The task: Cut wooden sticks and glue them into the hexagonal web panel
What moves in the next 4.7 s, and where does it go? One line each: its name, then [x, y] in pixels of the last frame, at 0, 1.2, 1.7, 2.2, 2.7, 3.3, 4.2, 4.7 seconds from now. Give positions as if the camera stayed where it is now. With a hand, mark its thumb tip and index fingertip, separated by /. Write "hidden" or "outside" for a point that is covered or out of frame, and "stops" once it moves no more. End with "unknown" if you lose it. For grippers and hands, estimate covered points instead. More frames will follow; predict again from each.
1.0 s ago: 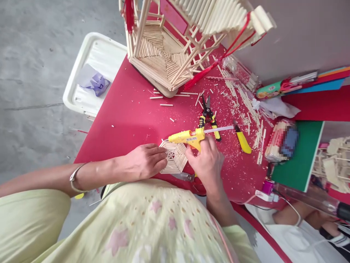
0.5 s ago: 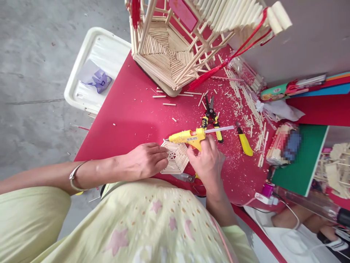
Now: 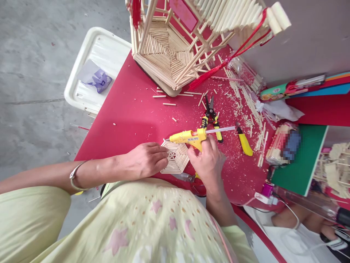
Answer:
yellow hot glue gun: [191, 137] [210, 143] [225, 153] [227, 162] [227, 162] [215, 166] [235, 158] [235, 164]
short wooden stick: hidden hidden [176, 146] [186, 153] [188, 153] [185, 148] [187, 142] [178, 137]
left hand: [165, 164]/[164, 166] [166, 163]/[167, 165] [176, 150]/[170, 151] [185, 163]/[176, 159] [185, 163]/[177, 161] [190, 150]/[178, 154] [190, 148]/[180, 146] [178, 139]/[174, 138]
right hand: [194, 146]/[198, 141] [212, 152]/[216, 145] [218, 159]/[224, 155] [222, 168]/[228, 162] [222, 169]/[228, 163] [214, 172]/[216, 168] [226, 164]/[230, 162] [200, 170]/[204, 161]

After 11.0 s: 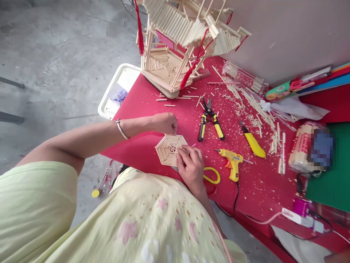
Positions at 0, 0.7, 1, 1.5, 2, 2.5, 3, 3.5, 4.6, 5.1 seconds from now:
yellow hot glue gun: [232, 159] [232, 159] [232, 159] [232, 159] [232, 159] [233, 157] [265, 169] stops
hexagonal stick web panel: [172, 149] [173, 149] [174, 149] [175, 150] [173, 147] [172, 142] [172, 144] [177, 147] [182, 164] [178, 167]
scissors with yellow and red handles: [208, 176] [208, 176] [208, 176] [208, 176] [194, 176] [230, 172] stops
right hand: [179, 156]/[177, 150] [180, 156]/[177, 149] [180, 156]/[177, 149] [184, 156]/[182, 147] [194, 179]/[196, 171] [233, 176]/[238, 171] [251, 185]/[263, 180] [215, 171]/[218, 162] [198, 171]/[203, 159] [205, 167]/[200, 160]

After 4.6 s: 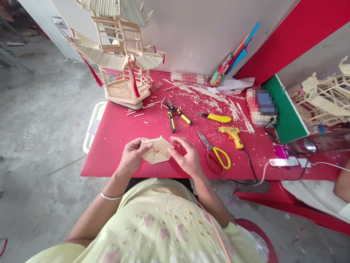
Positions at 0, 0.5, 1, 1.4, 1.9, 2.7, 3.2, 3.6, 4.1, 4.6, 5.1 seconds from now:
left hand: [152, 145]/[149, 144] [149, 143]/[147, 143] [152, 142]/[149, 143] [154, 141]/[153, 143] [159, 143]/[157, 137] stops
right hand: [170, 149]/[171, 139] [171, 141]/[167, 139] [168, 145]/[166, 143] [167, 146]/[166, 142] [164, 144]/[163, 139] [165, 145]/[164, 145] stops

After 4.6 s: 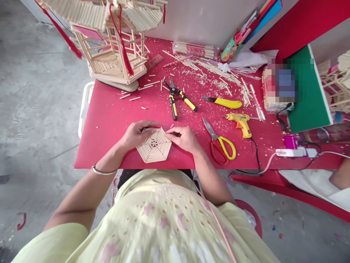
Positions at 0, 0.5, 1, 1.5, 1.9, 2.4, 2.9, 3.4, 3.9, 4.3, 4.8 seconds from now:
long wooden stick: hidden hidden hidden hidden hidden hidden hidden [201, 51] [134, 106] [150, 115] [151, 111]
left hand: [156, 131]/[158, 126] [156, 131]/[158, 125] [150, 122]/[150, 120] [137, 95]/[138, 105] [129, 96]/[133, 95] [147, 103]/[148, 97] [144, 101]/[146, 97] [142, 100]/[145, 98] [138, 109]/[139, 109] [144, 113]/[145, 113] [142, 110]/[141, 110]
right hand: [166, 136]/[164, 136] [166, 135]/[164, 136] [172, 130]/[168, 128] [168, 117]/[166, 119] [156, 79]/[156, 79] [200, 66]/[198, 67] [203, 66]/[204, 64] [194, 42]/[192, 41] [143, 108]/[142, 103] [157, 117]/[156, 118] [162, 116]/[160, 116]

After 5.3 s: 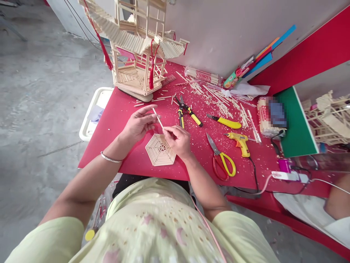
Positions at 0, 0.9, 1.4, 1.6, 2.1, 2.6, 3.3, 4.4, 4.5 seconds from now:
long wooden stick: [160, 121] [161, 131] [161, 132] [161, 133] [161, 133] [162, 130] [169, 124] [161, 132] [161, 132]
left hand: [157, 117]/[156, 107] [152, 130]/[152, 132] [152, 130]/[151, 132] [152, 130]/[152, 133] [152, 131]/[152, 133] [152, 129]/[152, 131] [164, 127]/[163, 125] [152, 131]/[152, 133] [152, 131]/[152, 133]
right hand: [164, 132]/[160, 130] [173, 130]/[169, 129] [174, 134]/[171, 133] [174, 134]/[171, 133] [172, 135]/[169, 132] [174, 133]/[171, 130] [169, 122]/[168, 126] [171, 132]/[166, 130] [171, 132]/[166, 130]

